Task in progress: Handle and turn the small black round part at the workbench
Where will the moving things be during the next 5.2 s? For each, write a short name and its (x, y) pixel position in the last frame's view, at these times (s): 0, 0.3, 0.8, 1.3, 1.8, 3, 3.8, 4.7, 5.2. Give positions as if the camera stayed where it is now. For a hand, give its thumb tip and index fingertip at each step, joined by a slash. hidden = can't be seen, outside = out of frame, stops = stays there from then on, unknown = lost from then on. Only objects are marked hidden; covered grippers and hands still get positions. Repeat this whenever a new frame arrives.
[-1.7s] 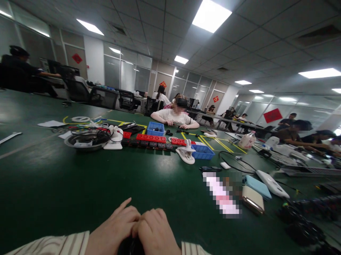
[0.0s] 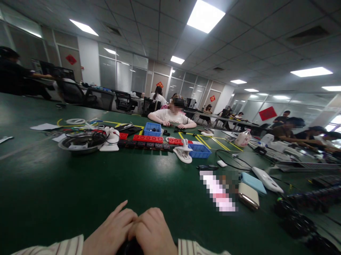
black round part: (131, 249) (118, 247) (131, 247) (130, 247) (129, 248) (119, 244) (118, 245) (120, 241) (130, 248)
left hand: outside/(140, 242) outside/(149, 237) outside/(139, 240) outside/(145, 227) outside/(139, 247) outside/(144, 239) outside/(143, 242) outside/(140, 240) outside/(140, 234)
right hand: (121, 252)/(129, 235) outside (123, 252)/(132, 234) outside/(113, 253) outside/(123, 241) outside outside outside outside/(129, 232)

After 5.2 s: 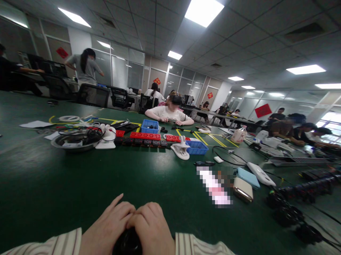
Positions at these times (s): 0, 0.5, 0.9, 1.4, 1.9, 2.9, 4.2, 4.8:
black round part: (128, 243) (114, 244) (129, 243) (116, 242) (128, 240) (130, 240) (126, 233) (128, 226)
black round mating part: hidden hidden hidden hidden hidden hidden (141, 227) (159, 212)
left hand: outside/(138, 229) outside/(143, 233) outside/(137, 233) outside/(141, 227) outside/(134, 232) (131, 252)/(134, 230) (126, 248)/(138, 226) outside/(143, 209)
right hand: outside/(126, 228) outside outside/(126, 228) outside outside/(126, 228) outside/(130, 225) (133, 243)/(127, 212) (155, 224)/(156, 202)

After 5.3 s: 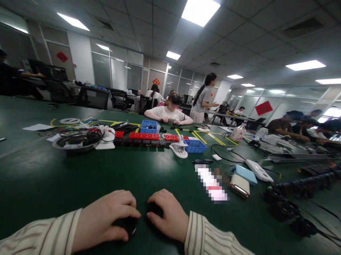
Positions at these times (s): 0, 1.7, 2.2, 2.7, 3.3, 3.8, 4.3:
black round part: (127, 225) hidden (5, 173) stops
black round mating part: (155, 210) (154, 211) (155, 211) (159, 204) (157, 203) (159, 203) (161, 205)
left hand: (126, 240)/(141, 222) (33, 160)/(28, 156) (98, 163)/(97, 143) (145, 219)/(148, 189) (157, 215)/(162, 198) (158, 215)/(158, 198) (157, 211)/(157, 197)
right hand: (149, 217)/(147, 205) (149, 217)/(147, 208) (149, 217)/(148, 206) (153, 207)/(156, 185) (165, 190)/(162, 184) (162, 189)/(159, 187) (162, 189)/(158, 188)

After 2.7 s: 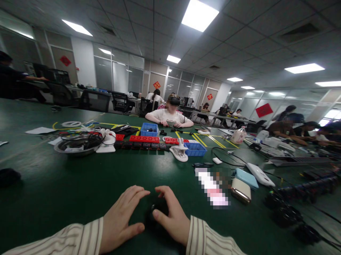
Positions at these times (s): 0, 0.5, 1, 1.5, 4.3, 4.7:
left hand: (145, 225)/(148, 194) (156, 221)/(162, 203) (157, 220)/(158, 203) (156, 217)/(157, 202) unknown
right hand: (152, 212)/(156, 190) (164, 195)/(161, 188) (162, 194)/(158, 191) (162, 193)/(158, 193) (219, 176)/(217, 169) (300, 196)/(299, 197)

